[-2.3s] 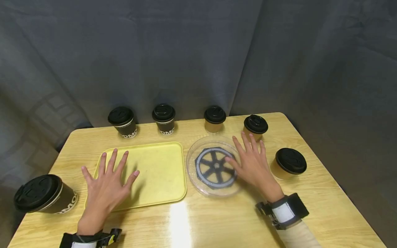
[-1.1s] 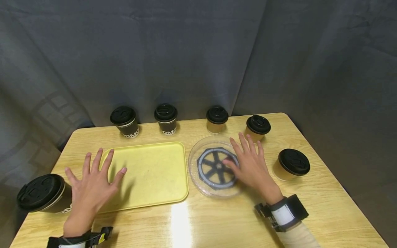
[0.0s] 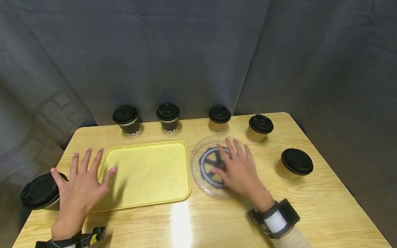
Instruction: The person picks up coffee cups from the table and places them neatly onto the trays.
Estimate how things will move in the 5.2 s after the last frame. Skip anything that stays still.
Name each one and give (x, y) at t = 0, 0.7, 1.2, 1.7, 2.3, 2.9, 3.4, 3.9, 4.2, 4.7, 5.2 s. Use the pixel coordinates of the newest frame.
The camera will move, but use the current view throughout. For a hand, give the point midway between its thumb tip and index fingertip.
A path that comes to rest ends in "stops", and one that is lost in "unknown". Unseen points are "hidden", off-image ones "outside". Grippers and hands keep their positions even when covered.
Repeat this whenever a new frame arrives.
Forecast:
left hand: (108, 160) (98, 160) (90, 162) (81, 163) (77, 164) (72, 169) (66, 172) (64, 175) stops

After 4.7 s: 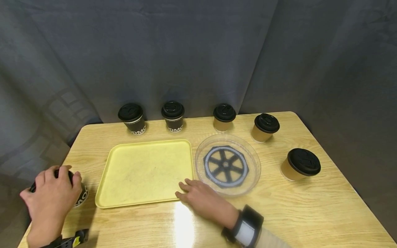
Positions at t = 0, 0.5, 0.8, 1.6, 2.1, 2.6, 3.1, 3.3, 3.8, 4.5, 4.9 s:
black lidded coffee cup: (60, 189) (61, 189) (62, 188) (71, 178) (89, 166) (107, 157) (119, 152) (124, 150) (130, 147) stops
left hand: (68, 174) (68, 174) (68, 176) (79, 165) (97, 152) (113, 144) (126, 140) (131, 139) (136, 137) (139, 138) (140, 137)

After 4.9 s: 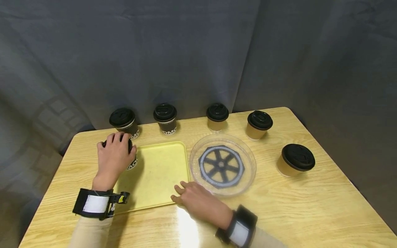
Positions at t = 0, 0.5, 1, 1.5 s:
left hand: (132, 142) (136, 136) (134, 118) (133, 111)

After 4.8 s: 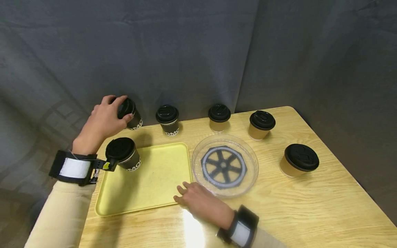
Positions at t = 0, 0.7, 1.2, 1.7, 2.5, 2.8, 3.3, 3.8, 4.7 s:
black lidded coffee cup: (126, 114) (133, 120) (139, 136) (143, 161) (145, 173) stops
left hand: (129, 104) (137, 115) (144, 133) (150, 159) (152, 172) (152, 171) (148, 172) (130, 187) (128, 203)

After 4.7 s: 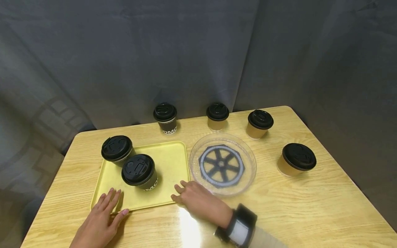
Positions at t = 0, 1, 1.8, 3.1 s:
right hand: (177, 202) (175, 198) (164, 131) (160, 114)

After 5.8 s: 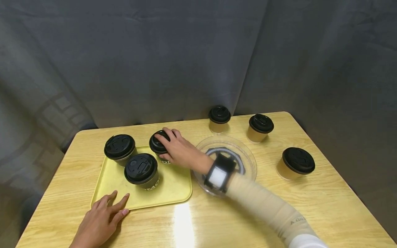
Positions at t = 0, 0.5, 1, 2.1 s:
right hand: (157, 146) (158, 144) (178, 129) (206, 114)

